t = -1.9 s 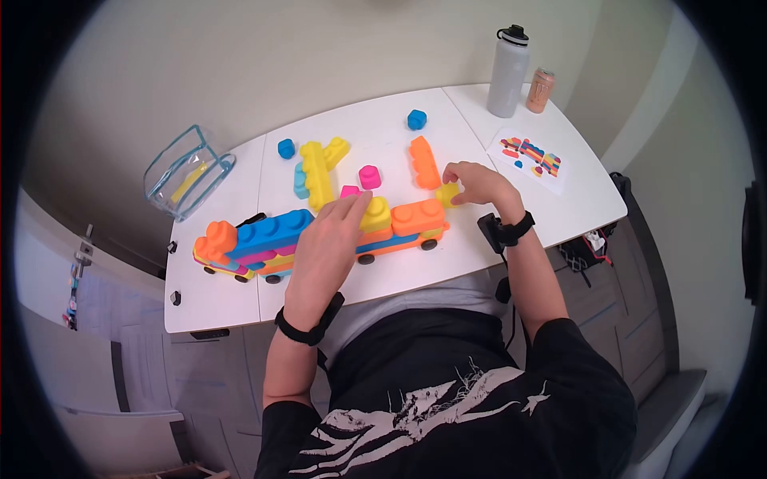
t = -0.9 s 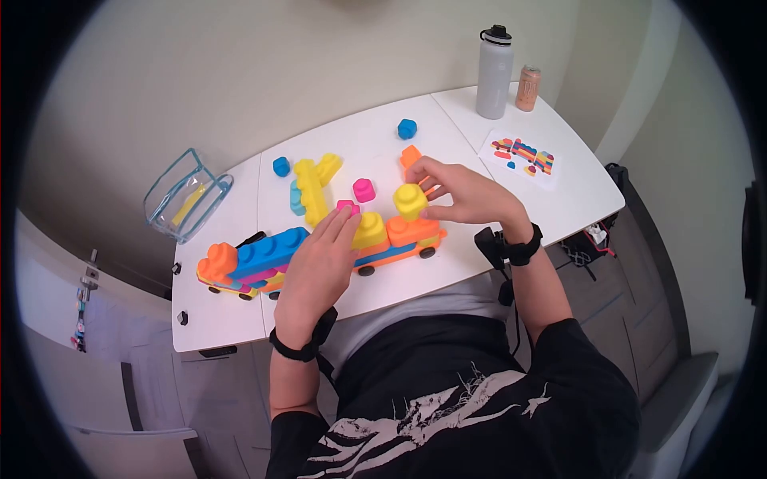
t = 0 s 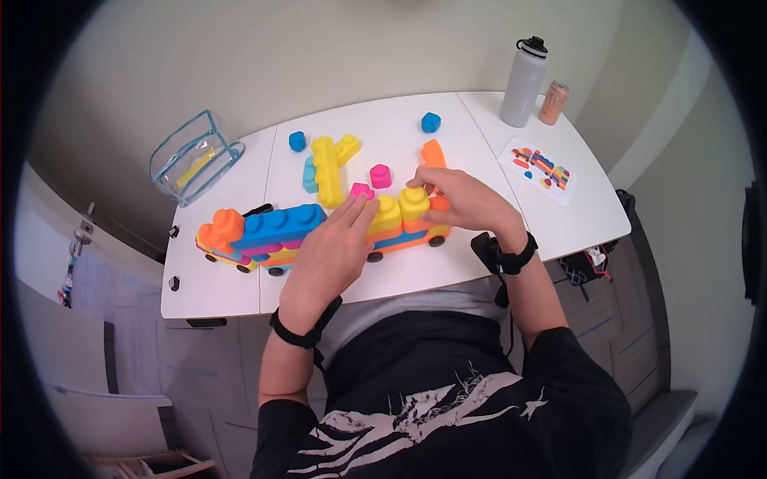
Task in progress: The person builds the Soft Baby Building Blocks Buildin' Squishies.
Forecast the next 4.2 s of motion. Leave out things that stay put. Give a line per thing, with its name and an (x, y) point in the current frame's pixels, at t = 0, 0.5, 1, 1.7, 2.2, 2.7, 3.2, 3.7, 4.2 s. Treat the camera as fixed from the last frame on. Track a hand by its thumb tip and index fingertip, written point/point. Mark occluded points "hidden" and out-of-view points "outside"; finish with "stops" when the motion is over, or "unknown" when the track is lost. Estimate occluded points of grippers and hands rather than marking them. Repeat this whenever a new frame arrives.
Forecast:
small blue block: (430, 122) (430, 122) (427, 125) (434, 116) (439, 192) (434, 198) (422, 195) (414, 217) (414, 217)
left hand: (368, 240)/(373, 198) (368, 244)/(370, 199) (372, 257)/(383, 219) (361, 250)/(369, 212) (368, 256)/(370, 207) (365, 257)/(366, 216) (353, 265)/(352, 243) (345, 275)/(339, 248) (330, 291)/(320, 261)
right hand: (424, 213)/(418, 186) (423, 207)/(412, 178) (435, 127)/(420, 111) (429, 112)/(437, 103) (446, 185)/(437, 176) (442, 197)/(435, 182) (430, 190)/(422, 177) (379, 165)/(365, 158) (330, 175)/(313, 179)

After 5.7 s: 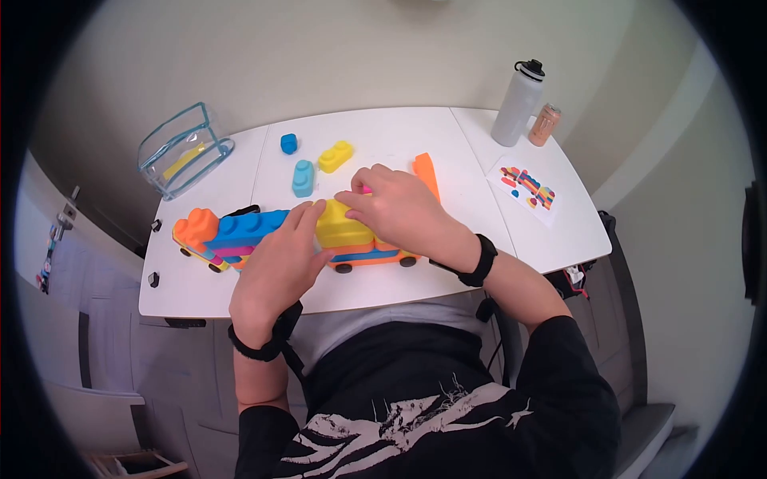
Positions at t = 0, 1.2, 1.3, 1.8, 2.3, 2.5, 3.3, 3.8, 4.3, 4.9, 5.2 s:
long yellow block: (357, 219) (369, 215) (367, 214) (339, 224) (327, 230) stops
light blue two-stud block: (303, 178) (303, 178) (303, 178) (303, 178) (303, 178) (302, 180) (311, 176) (315, 204) stops
multicolored toy block train: (300, 239) (297, 245) (296, 245) (281, 248) (272, 247) (268, 245) (276, 245) (274, 246) stops
left hand: (328, 251)/(321, 202) (320, 241)/(317, 200) (320, 242)/(316, 202) (302, 248)/(293, 211) (284, 248)/(267, 208) (282, 260)/(263, 216) (284, 260)/(271, 219) (287, 235)/(271, 186) (290, 239)/(292, 195) (291, 223)/(300, 175) (295, 223)/(297, 181)
right hand: (352, 214)/(344, 198) (403, 220)/(385, 186) (401, 224)/(384, 189) (376, 233)/(358, 193) (319, 168)/(309, 161) (313, 186)/(294, 179) (322, 171)/(316, 160) (333, 198)/(318, 188) (338, 209)/(322, 198) stops

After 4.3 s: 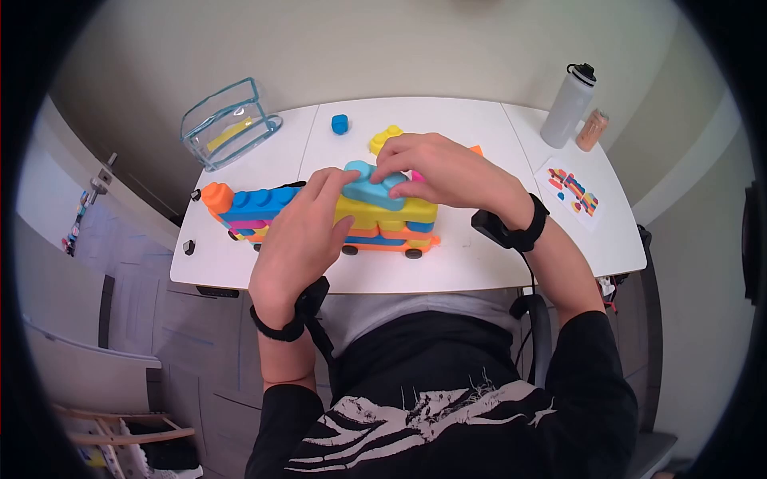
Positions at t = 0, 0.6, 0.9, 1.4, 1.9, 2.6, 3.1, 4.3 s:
small pink block: (417, 176) (417, 176) (417, 176) (417, 176) (425, 157) (432, 190) (500, 182) (508, 181)
multicolored toy block train: (321, 225) (321, 225) (321, 225) (321, 225) (321, 225) (310, 224) (315, 227) (352, 226)
left hand: (344, 216)/(351, 172) (345, 200)/(359, 154) (349, 201)/(356, 159) (354, 206)/(351, 169) (343, 213)/(345, 168) (352, 220)/(358, 164) (374, 232)/(384, 181) (352, 209)/(361, 180)
right hand: (395, 191)/(380, 179) (396, 191)/(376, 180) (397, 190)/(376, 183) (399, 150)/(386, 144) (434, 152)/(425, 141) (442, 187)/(429, 169) (508, 178)/(493, 158) (492, 198)/(498, 162)

